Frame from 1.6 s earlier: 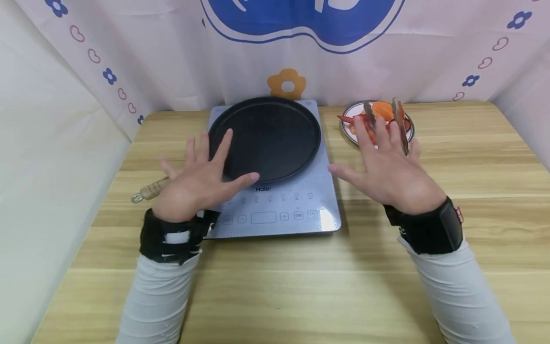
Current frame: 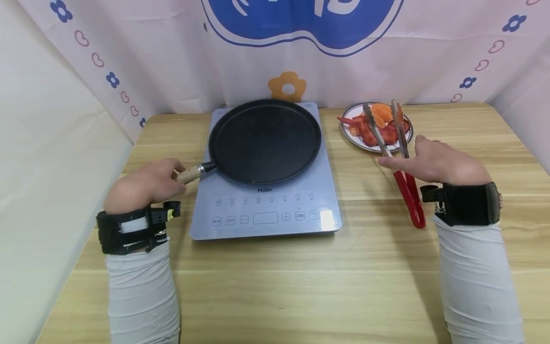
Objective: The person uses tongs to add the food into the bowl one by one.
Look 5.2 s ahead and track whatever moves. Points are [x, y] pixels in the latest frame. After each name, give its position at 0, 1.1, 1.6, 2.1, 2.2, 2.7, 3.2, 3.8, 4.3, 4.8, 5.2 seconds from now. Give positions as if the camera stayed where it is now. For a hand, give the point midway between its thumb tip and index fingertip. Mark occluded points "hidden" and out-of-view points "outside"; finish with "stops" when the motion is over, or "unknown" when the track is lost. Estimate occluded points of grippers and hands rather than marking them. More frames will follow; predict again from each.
metal tongs with red handles: [400, 165] [400, 165] [401, 164] [405, 160] [406, 159] [413, 146] [416, 140] [422, 139] [428, 137] [444, 138] [451, 149]
left hand: [176, 181] [185, 191] stops
right hand: [390, 158] [390, 182] [390, 183] [400, 176] [402, 174] [406, 163] [407, 153] [418, 152] [426, 152] [451, 154] [459, 164]

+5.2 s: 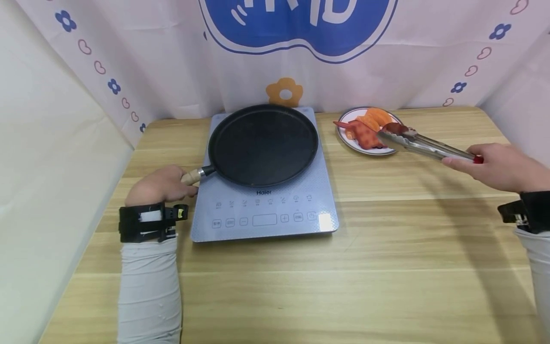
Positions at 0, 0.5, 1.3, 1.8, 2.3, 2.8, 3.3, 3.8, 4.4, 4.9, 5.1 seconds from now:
metal tongs with red handles: [443, 151] [443, 153] [433, 156] [432, 157] [426, 156] [422, 157] [419, 160] [412, 159] stops
red chicken wing: [364, 135] [364, 135] [360, 133] [359, 131] [357, 131] [359, 128] stops
right hand: [451, 165] [447, 166] [431, 167] [434, 169] [426, 168] [422, 170] [416, 172] [408, 169] stops

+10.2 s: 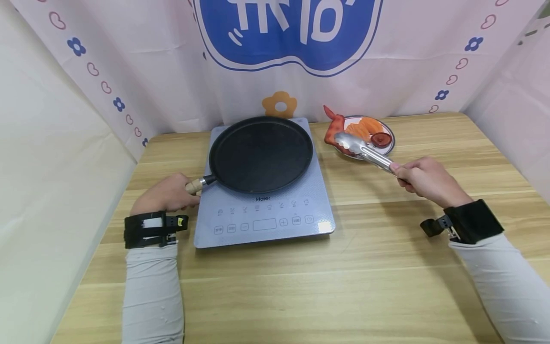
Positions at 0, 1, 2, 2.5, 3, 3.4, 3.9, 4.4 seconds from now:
metal tongs with red handles: [388, 164] [376, 163] [362, 161] [355, 158] [348, 158] [343, 159] [339, 160] [337, 159]
red chicken wing: [333, 131] [321, 131] [305, 132] [297, 133] [291, 135] [286, 138] [282, 140] [280, 140]
right hand: [388, 176] [376, 175] [364, 172] [358, 169] [351, 169] [346, 170] [341, 170] [339, 168]

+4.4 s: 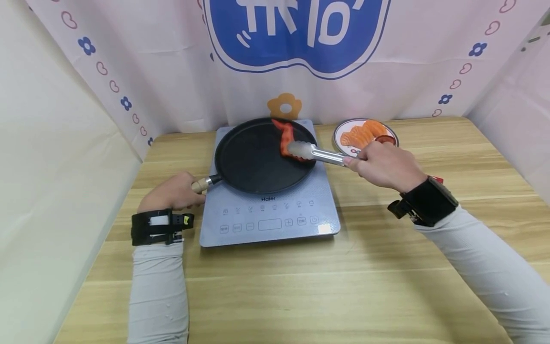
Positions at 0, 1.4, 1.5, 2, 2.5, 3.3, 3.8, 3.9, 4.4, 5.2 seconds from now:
metal tongs with red handles: [343, 161] [344, 161] [344, 161] [346, 164] [346, 165] [350, 166] [354, 166] [355, 167] [371, 159] [384, 153]
right hand: [345, 170] [344, 172] [344, 173] [344, 174] [342, 176] [346, 177] [348, 174] [348, 171] [360, 165] [368, 156]

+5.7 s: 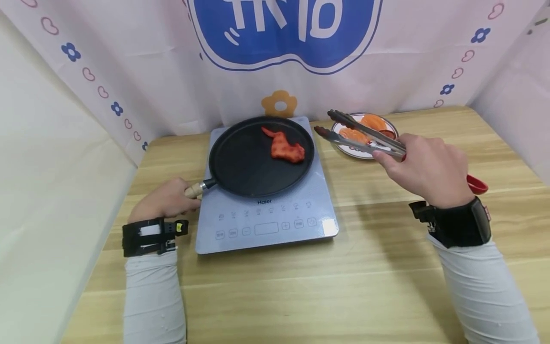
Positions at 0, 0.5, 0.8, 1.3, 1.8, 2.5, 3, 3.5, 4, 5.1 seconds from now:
metal tongs with red handles: [391, 148] [398, 147] [401, 145] [404, 149] [405, 151] [406, 151] [407, 152] [407, 153] [405, 154] [398, 156]
right hand: [378, 158] [385, 156] [388, 155] [392, 158] [393, 159] [392, 159] [394, 162] [395, 161] [393, 161] [385, 161]

